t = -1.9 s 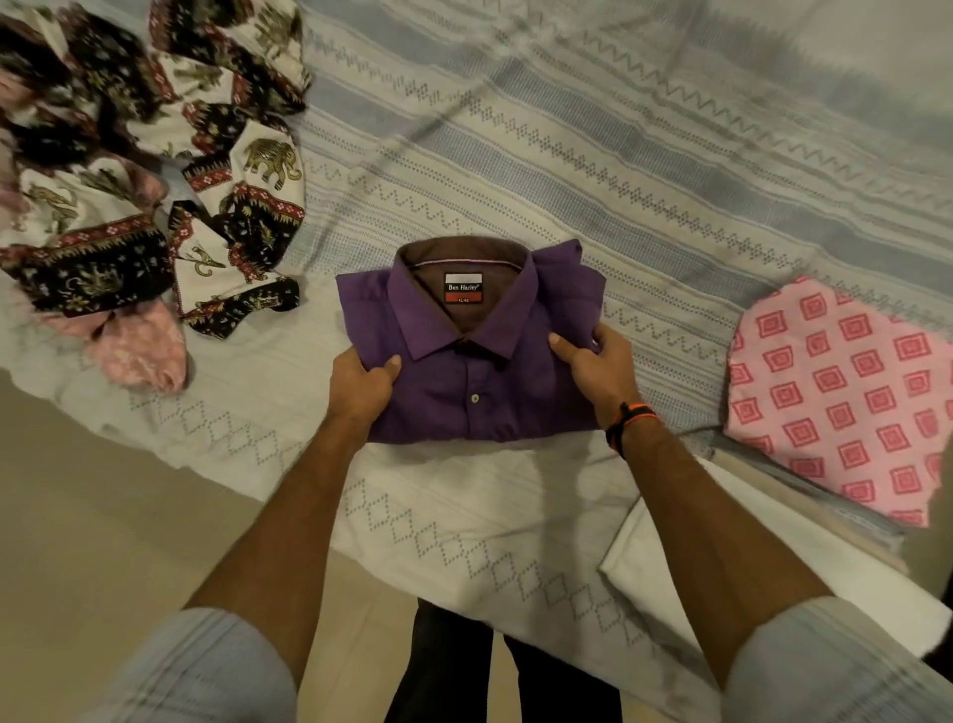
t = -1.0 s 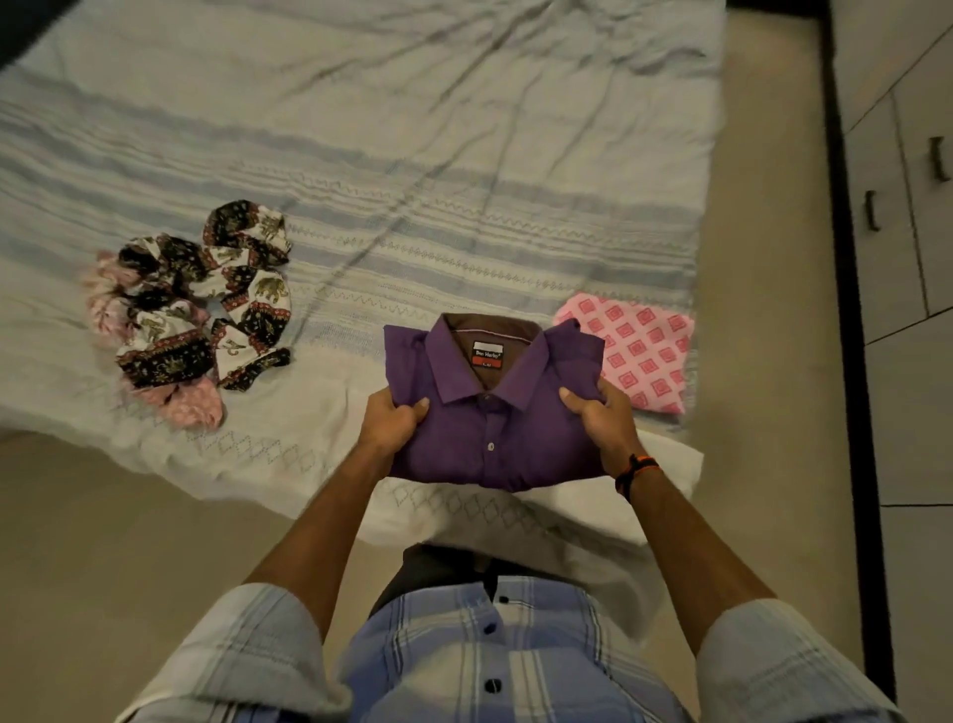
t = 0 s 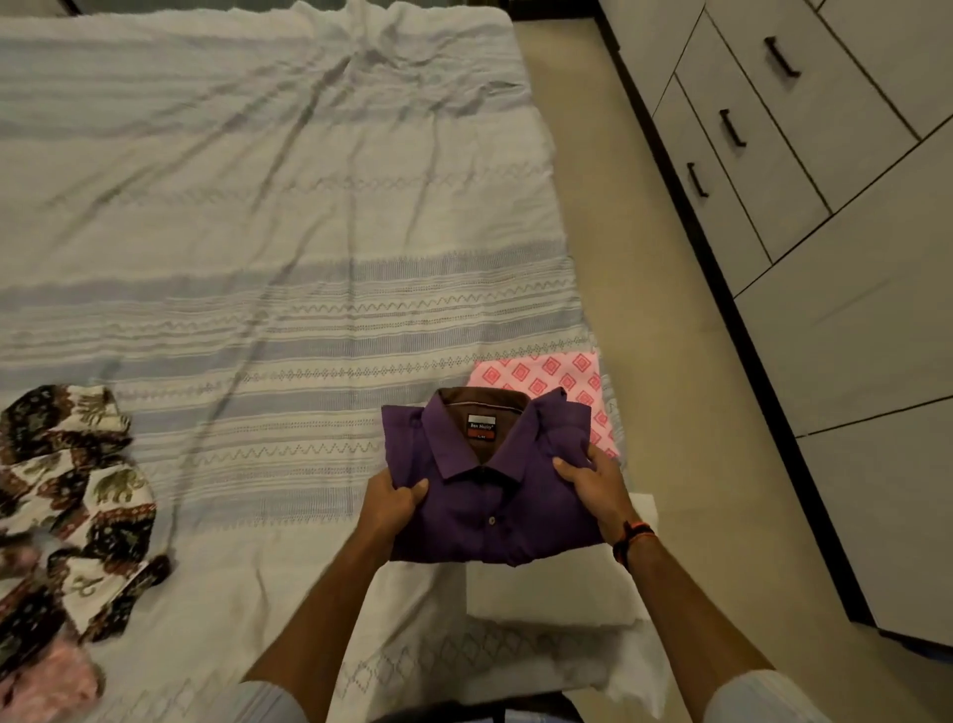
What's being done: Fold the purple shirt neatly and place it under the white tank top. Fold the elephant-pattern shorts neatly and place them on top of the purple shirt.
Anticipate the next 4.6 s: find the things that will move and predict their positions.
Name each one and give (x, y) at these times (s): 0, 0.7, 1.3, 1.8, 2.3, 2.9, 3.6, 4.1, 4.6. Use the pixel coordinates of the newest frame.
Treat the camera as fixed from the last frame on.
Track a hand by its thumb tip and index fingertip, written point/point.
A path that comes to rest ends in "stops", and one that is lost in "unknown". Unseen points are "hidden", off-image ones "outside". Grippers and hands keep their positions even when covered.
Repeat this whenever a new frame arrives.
purple collared shirt: (491, 483) (506, 386) (512, 395) (526, 512) (555, 557) (549, 552) (564, 493) stops
left hand: (424, 483)/(414, 466) (455, 358)/(449, 350) (462, 369)/(453, 361) (478, 513)/(464, 497) (505, 580)/(493, 549) (521, 611)/(481, 572) (425, 666)/(396, 625) outside outside
right hand: (554, 459)/(555, 441) (560, 341)/(564, 331) (572, 353)/(575, 342) (603, 495)/(606, 479) (649, 567)/(652, 545) (620, 605)/(642, 574) (522, 642)/(534, 609) outside outside/(147, 691)

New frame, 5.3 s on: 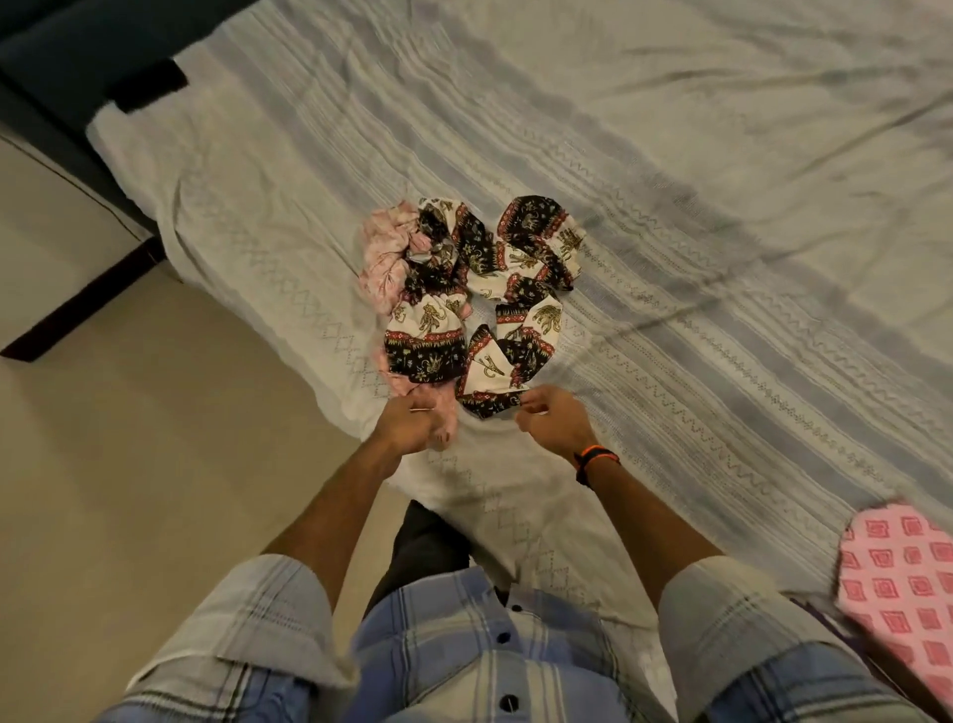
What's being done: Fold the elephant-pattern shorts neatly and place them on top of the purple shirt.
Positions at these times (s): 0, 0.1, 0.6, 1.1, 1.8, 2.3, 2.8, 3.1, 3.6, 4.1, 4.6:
elephant-pattern pants: (479, 295) (479, 295) (485, 305) (490, 295) (494, 292) (591, 317) (637, 317) (691, 256) (858, 188) outside outside
left hand: (438, 428)/(437, 410) (431, 402)/(429, 391) (418, 345)/(388, 330) (433, 323)/(441, 306) (451, 312)/(473, 327) (640, 287)/(645, 272) (760, 289)/(858, 227) (781, 202)/(828, 149) outside unknown
right hand: (520, 413)/(521, 402) (503, 394)/(506, 384) (445, 348)/(454, 342) (457, 326)/(458, 309) (516, 280)/(519, 278) (727, 328)/(668, 331) (880, 137)/(809, 147) outside outside unknown

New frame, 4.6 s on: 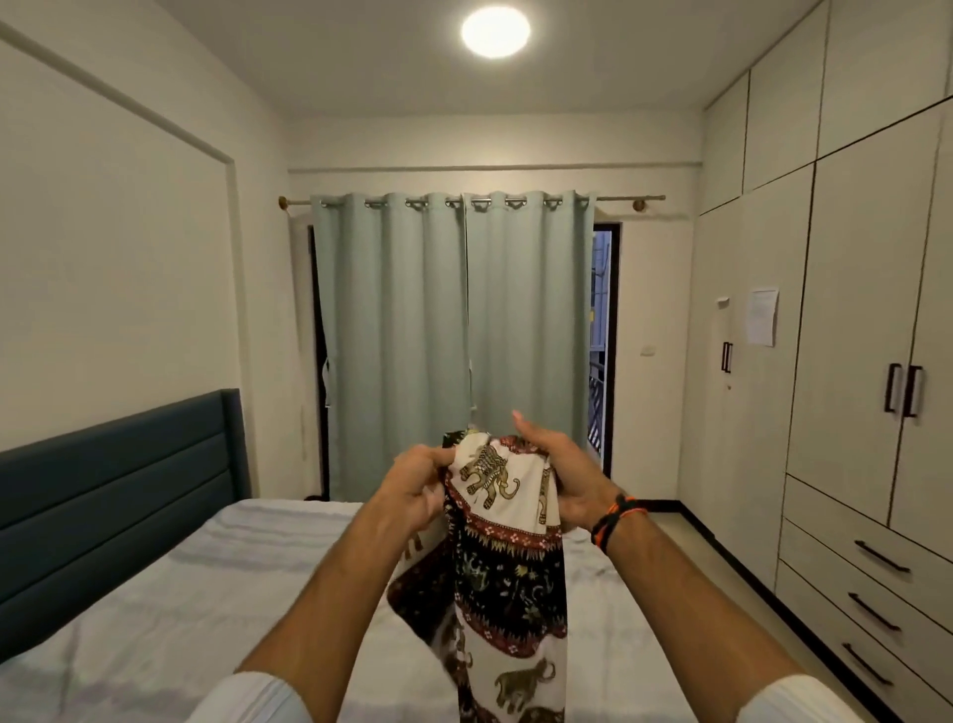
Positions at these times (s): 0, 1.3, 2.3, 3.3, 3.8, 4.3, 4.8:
elephant-pattern pants: (499, 581) (479, 591) (462, 654) (445, 654) (453, 686) (452, 688) (443, 671)
left hand: (466, 466)/(476, 458) (457, 436)/(453, 448) (400, 500)/(410, 494) (377, 491)/(390, 490) (376, 507)/(397, 509) (371, 514)/(395, 516) (371, 506)/(388, 499)
right hand: (503, 420)/(480, 451) (491, 468)/(492, 450) (518, 474)/(522, 468) (563, 488)/(552, 492) (559, 538)/(566, 539) (561, 515)/(564, 521) (551, 504)/(546, 501)

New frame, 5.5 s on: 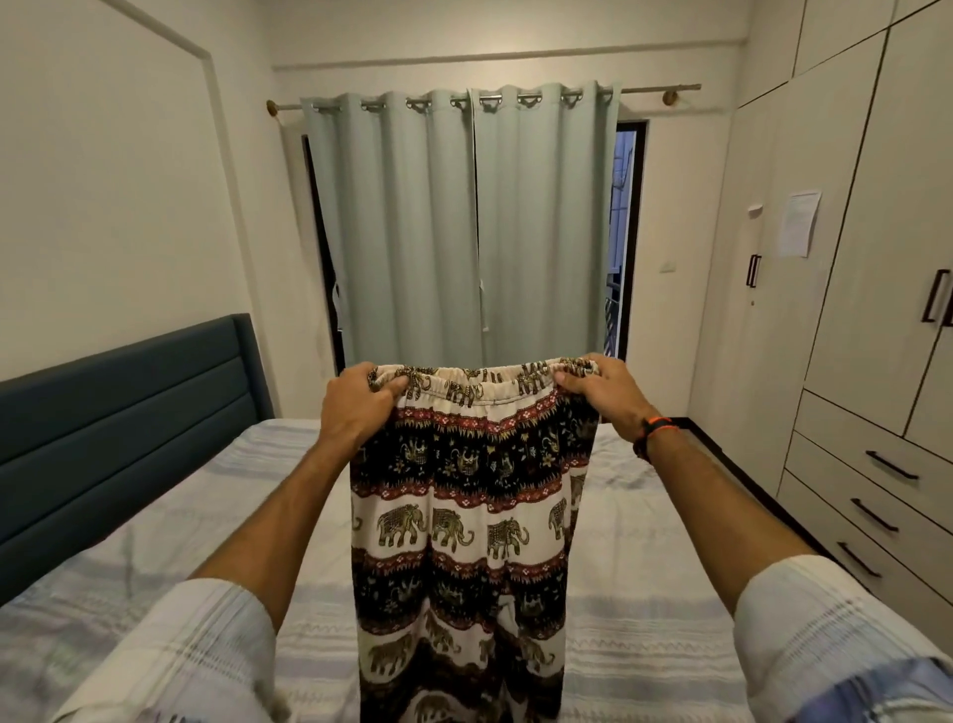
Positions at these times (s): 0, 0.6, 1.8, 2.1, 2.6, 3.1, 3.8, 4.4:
elephant-pattern pants: (469, 544) (469, 565) (487, 629) (489, 621) (494, 578) (481, 547) (506, 478) (498, 541)
left hand: (404, 374)/(391, 388) (392, 386)/(406, 396) (479, 465)/(499, 465) (477, 462)/(495, 437) (478, 437)/(478, 444) (452, 359)/(451, 362) (452, 276)/(451, 274) (459, 371)/(460, 376)
right hand: (553, 373)/(563, 375) (582, 380)/(565, 383) (491, 451)/(488, 454) (493, 439)/(492, 443) (521, 391)/(511, 382) (554, 370)/(545, 371) (567, 260)/(560, 264) (568, 365)/(566, 372)

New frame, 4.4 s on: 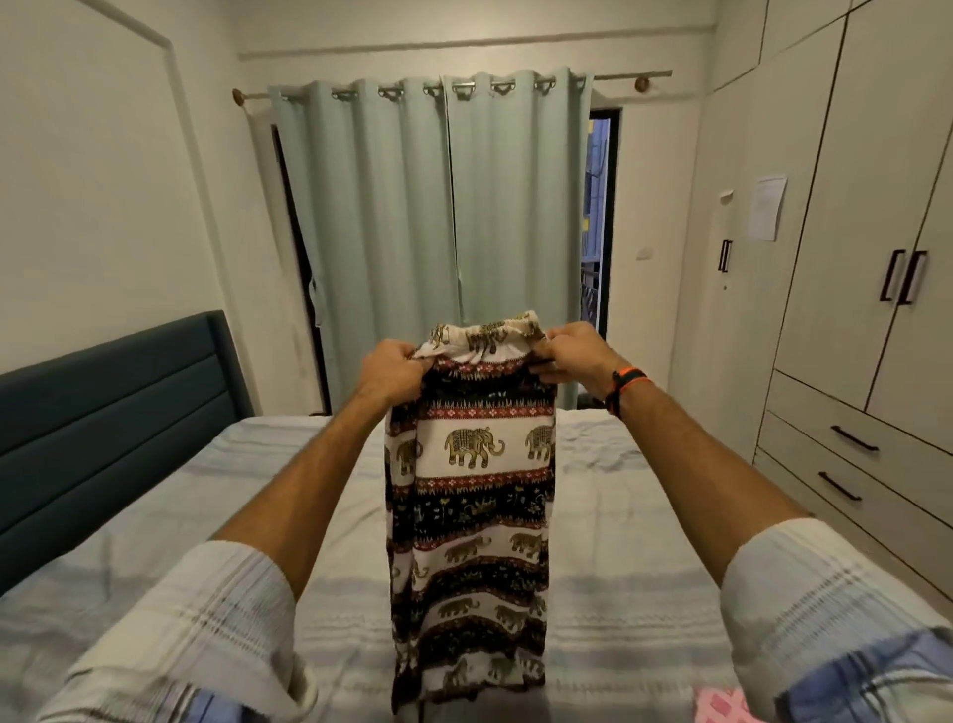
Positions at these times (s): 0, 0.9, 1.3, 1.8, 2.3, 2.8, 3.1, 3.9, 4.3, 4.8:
elephant-pattern pants: (471, 522) outside (471, 576) (468, 361) (473, 541) (443, 687) outside outside outside outside
left hand: (429, 357)/(430, 363) (442, 649)/(437, 668) (439, 476)/(435, 489) (428, 283)/(420, 258) (424, 539)/(431, 537) outside outside outside outside outside
right hand: (535, 348)/(533, 355) (528, 625)/(531, 636) (507, 462)/(513, 476) (517, 270)/(511, 268) (525, 529)/(521, 541) outside outside outside outside outside

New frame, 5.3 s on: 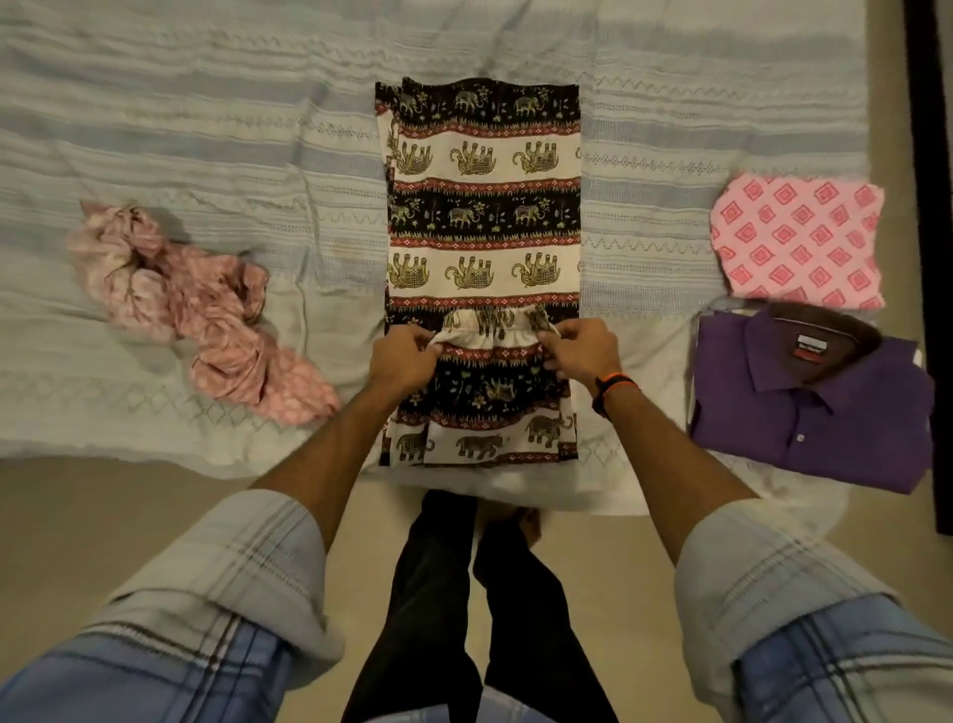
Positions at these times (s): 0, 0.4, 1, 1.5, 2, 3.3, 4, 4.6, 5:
elephant-pattern pants: (481, 276) (485, 266) (481, 304) (484, 316) (483, 328) (484, 321) (493, 339) (486, 297) (485, 297)
left hand: (440, 344)/(431, 334) (465, 426)/(470, 372) (410, 453)/(435, 399) (377, 464)/(380, 424) (405, 452)/(399, 455) (406, 462)/(427, 429) (411, 491)/(417, 470) (399, 340)/(400, 316) (448, 416)/(423, 376)
right hand: (540, 331)/(548, 341) (507, 413)/(508, 390) (551, 447)/(528, 406) (560, 457)/(544, 422) (546, 444)/(554, 448) (571, 463)/(552, 441) (592, 479)/(576, 468) (581, 351)/(571, 327) (490, 419)/(511, 376)

